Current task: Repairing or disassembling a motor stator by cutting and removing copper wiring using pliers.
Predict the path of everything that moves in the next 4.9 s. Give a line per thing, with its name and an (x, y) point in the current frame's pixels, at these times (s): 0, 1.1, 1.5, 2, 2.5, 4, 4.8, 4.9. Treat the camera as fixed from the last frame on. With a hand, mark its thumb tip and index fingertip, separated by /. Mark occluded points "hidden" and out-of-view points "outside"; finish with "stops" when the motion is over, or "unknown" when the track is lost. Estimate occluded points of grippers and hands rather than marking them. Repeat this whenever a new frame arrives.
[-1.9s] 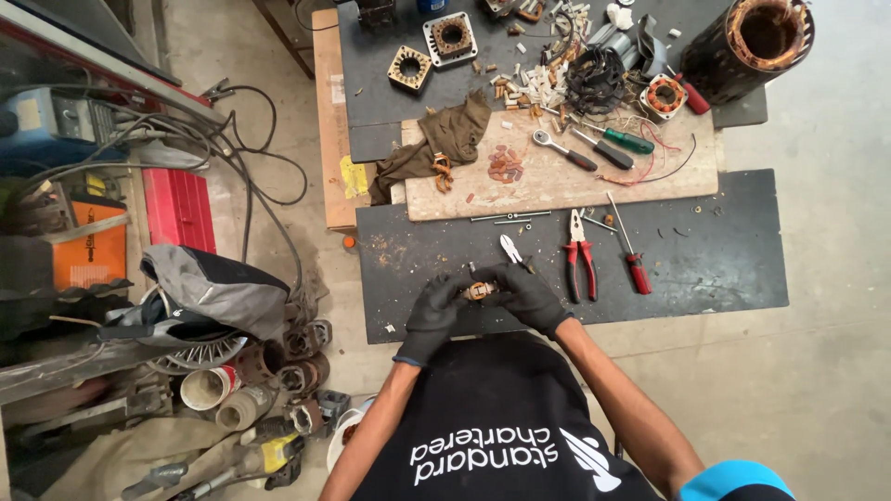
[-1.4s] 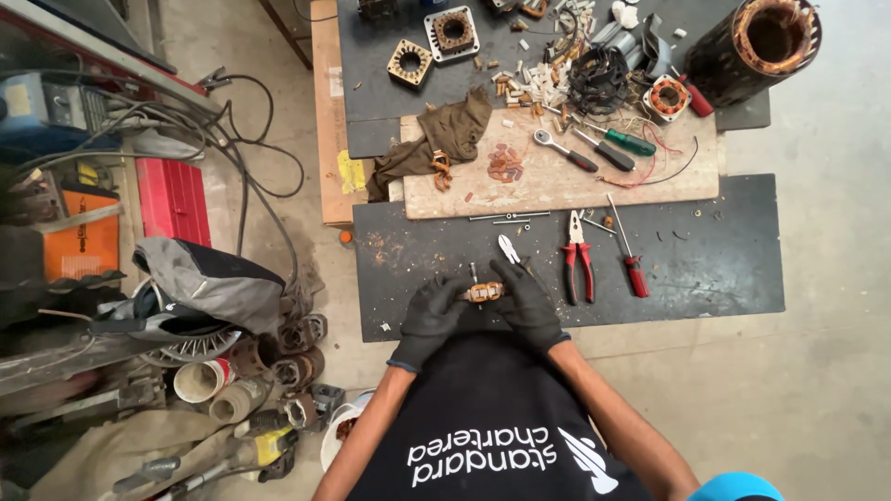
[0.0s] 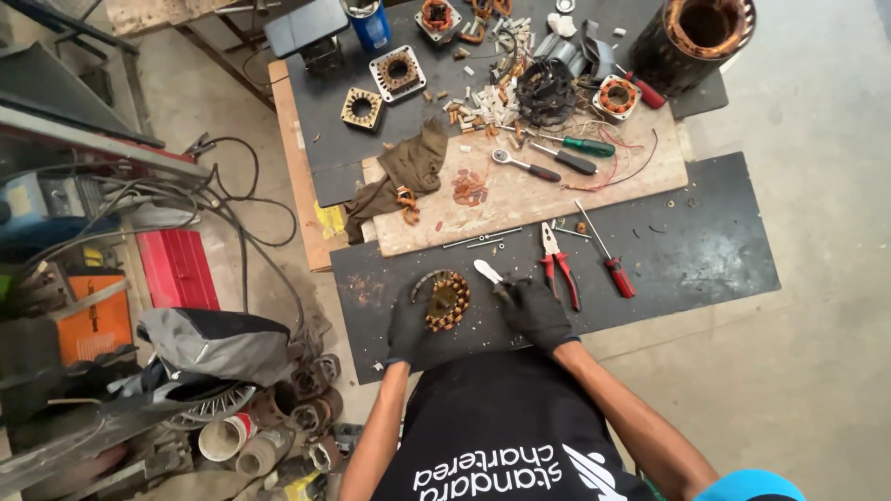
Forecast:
small copper-wound stator: (444, 299) (432, 299) (429, 300) (428, 295) (424, 277) (432, 298) (423, 282) (425, 284)
dark-handled cutting pliers: (500, 285) (485, 301) stops
left hand: (429, 273)/(420, 271) (442, 261)/(429, 262) (438, 266)/(427, 266) (439, 264)/(429, 262) (435, 255)/(426, 252) (439, 270)/(431, 266) (437, 260)/(428, 256) (438, 261)/(428, 259)
right hand: (494, 297)/(510, 292) (494, 319)/(493, 302) (489, 323)/(493, 304) stops

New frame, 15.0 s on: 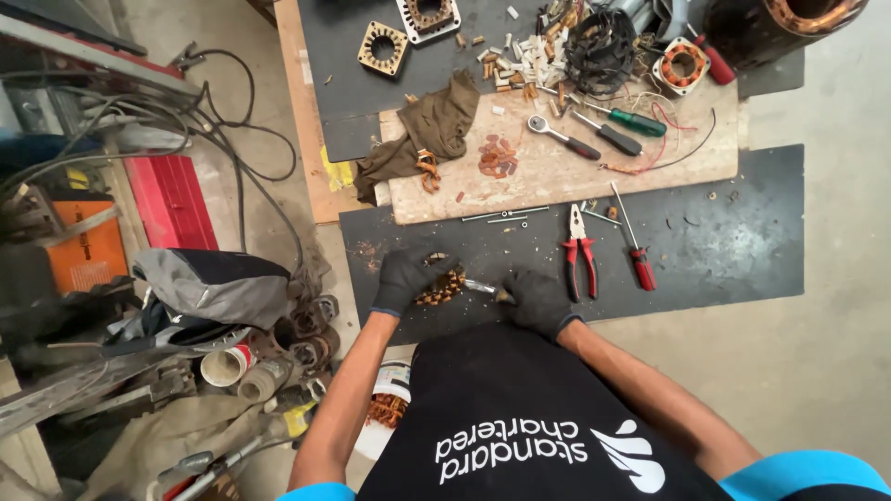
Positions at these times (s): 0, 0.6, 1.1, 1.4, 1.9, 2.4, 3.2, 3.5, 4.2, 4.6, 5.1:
left hand: (453, 258)/(447, 250) (454, 255)/(441, 248) (454, 258)/(447, 251) (451, 259)/(445, 252) (451, 256)/(444, 249) (450, 257)/(442, 252) (436, 245)/(429, 254) (439, 245)/(431, 251) (443, 244)/(434, 247) (452, 240)/(443, 242) (453, 240)/(445, 243)

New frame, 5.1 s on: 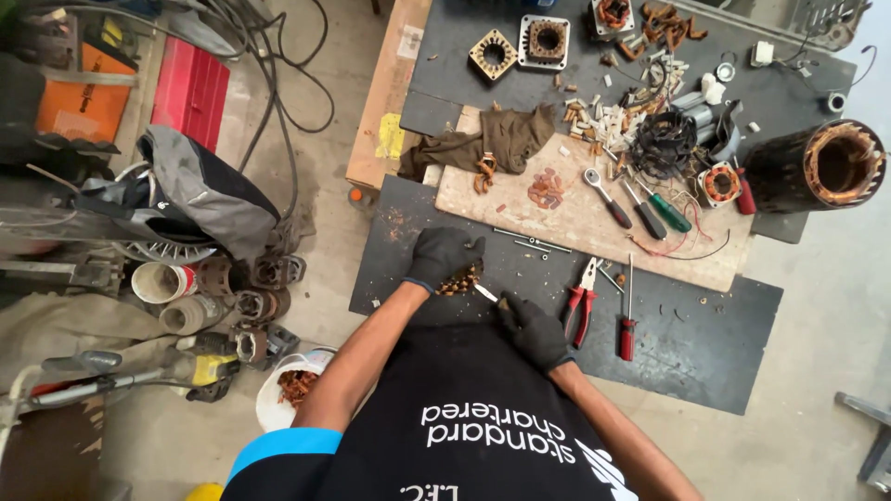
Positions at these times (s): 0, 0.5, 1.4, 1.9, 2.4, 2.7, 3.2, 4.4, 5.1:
small copper-wound stator: (459, 277) (455, 278) (443, 267) (442, 266) (448, 265) (455, 273) (464, 273) (446, 275) (450, 277)
left hand: (485, 242)/(471, 243) (477, 243)/(463, 243) (465, 227)/(460, 231) (466, 224)/(460, 230) (471, 225)/(466, 230) (485, 239)/(473, 240) (491, 244)/(472, 249) (467, 239)/(453, 241) (475, 240)/(460, 244)
right hand: (501, 317)/(506, 292) (499, 321)/(501, 298) (517, 330)/(509, 315) (521, 331)/(499, 324) (512, 325)/(500, 316) (519, 315)/(508, 309) (500, 303)/(502, 316) (491, 315)/(502, 302) (492, 321)/(500, 298)

